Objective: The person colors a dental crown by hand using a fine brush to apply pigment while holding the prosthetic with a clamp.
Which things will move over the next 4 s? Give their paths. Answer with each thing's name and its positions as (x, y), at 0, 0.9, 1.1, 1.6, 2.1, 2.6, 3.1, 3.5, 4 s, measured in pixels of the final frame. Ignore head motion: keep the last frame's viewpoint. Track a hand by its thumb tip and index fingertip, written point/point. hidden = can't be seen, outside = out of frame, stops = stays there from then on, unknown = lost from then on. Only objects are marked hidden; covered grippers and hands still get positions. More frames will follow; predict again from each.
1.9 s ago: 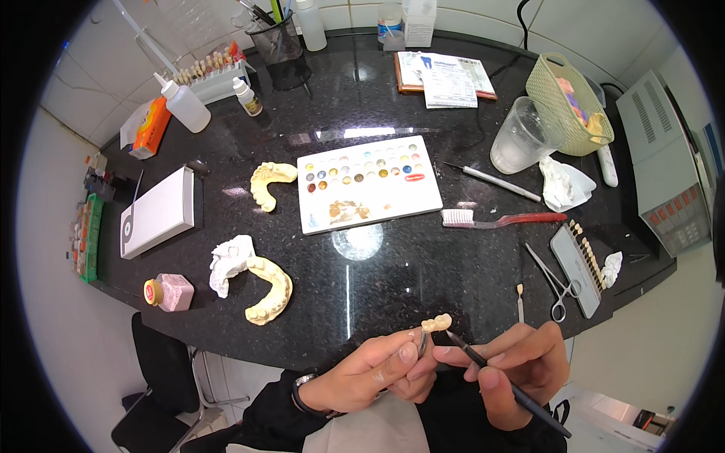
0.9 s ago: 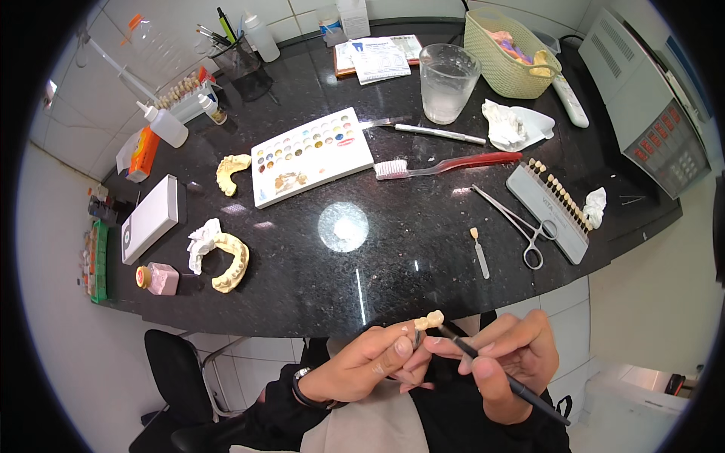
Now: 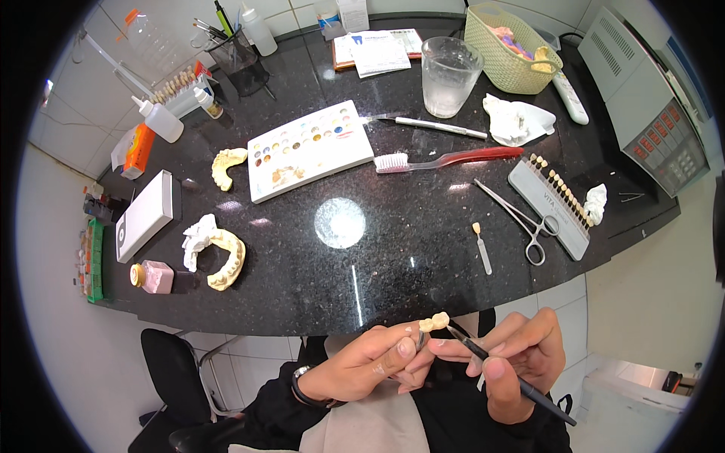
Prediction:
ivory dental crown bridge: (434, 323) (432, 323) (432, 321) (432, 321) (433, 321) (433, 320) (430, 317) (422, 308) (419, 308)
black fine brush: (511, 377) (506, 377) (504, 378) (503, 377) (504, 378) (504, 374) (500, 372) (489, 366) (483, 371)
steel locking clamp: (418, 347) (415, 346) (417, 345) (416, 344) (417, 344) (417, 344) (414, 340) (408, 335) (406, 333)
left hand: (407, 336)/(420, 367) (403, 337)/(427, 366) (405, 336)/(424, 365) (405, 334)/(418, 364) (402, 339)/(418, 367) (401, 336)/(419, 364) (401, 332)/(410, 364) (393, 326)/(404, 356) (391, 324)/(402, 355)
right hand: (497, 357)/(506, 341) (486, 366)/(505, 346) (483, 365)/(502, 346) (484, 359)/(502, 346) (482, 362)/(504, 348) (488, 355)/(504, 342) (481, 360)/(496, 341) (458, 350)/(479, 333) (458, 349)/(482, 336)

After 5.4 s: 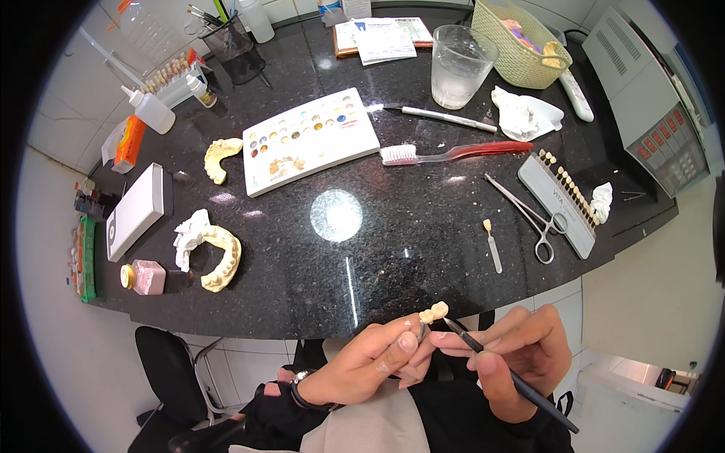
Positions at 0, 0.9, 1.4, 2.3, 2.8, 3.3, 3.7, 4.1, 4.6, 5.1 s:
ivory dental crown bridge: (434, 313) (415, 296) (471, 255) (465, 263) (468, 267) (476, 279) (471, 311) (462, 325) (457, 322) (461, 330)
black fine brush: (511, 376) (528, 352) (584, 300) (571, 246) (570, 250) (556, 312) (545, 351) (537, 373) (531, 372) (544, 370)
steel locking clamp: (419, 337) (400, 330) (461, 286) (458, 283) (460, 287) (466, 302) (456, 337) (447, 350) (442, 346) (446, 364)
left hand: (407, 332)/(413, 361) (387, 319)/(393, 355) (453, 276)/(456, 314) (450, 273)/(455, 312) (451, 278)/(451, 315) (461, 297)/(457, 329) (450, 337)/(457, 350) (440, 353)/(451, 357) (438, 347)/(451, 352) (456, 354)/(470, 350)
right hand: (479, 357)/(502, 342) (525, 321)/(522, 312) (593, 269)/(582, 273) (574, 235)/(573, 240) (567, 235)/(568, 234) (552, 306)/(546, 293) (541, 347)/(537, 326) (530, 369)/(531, 345) (516, 370)/(525, 344) (550, 364)/(541, 341)

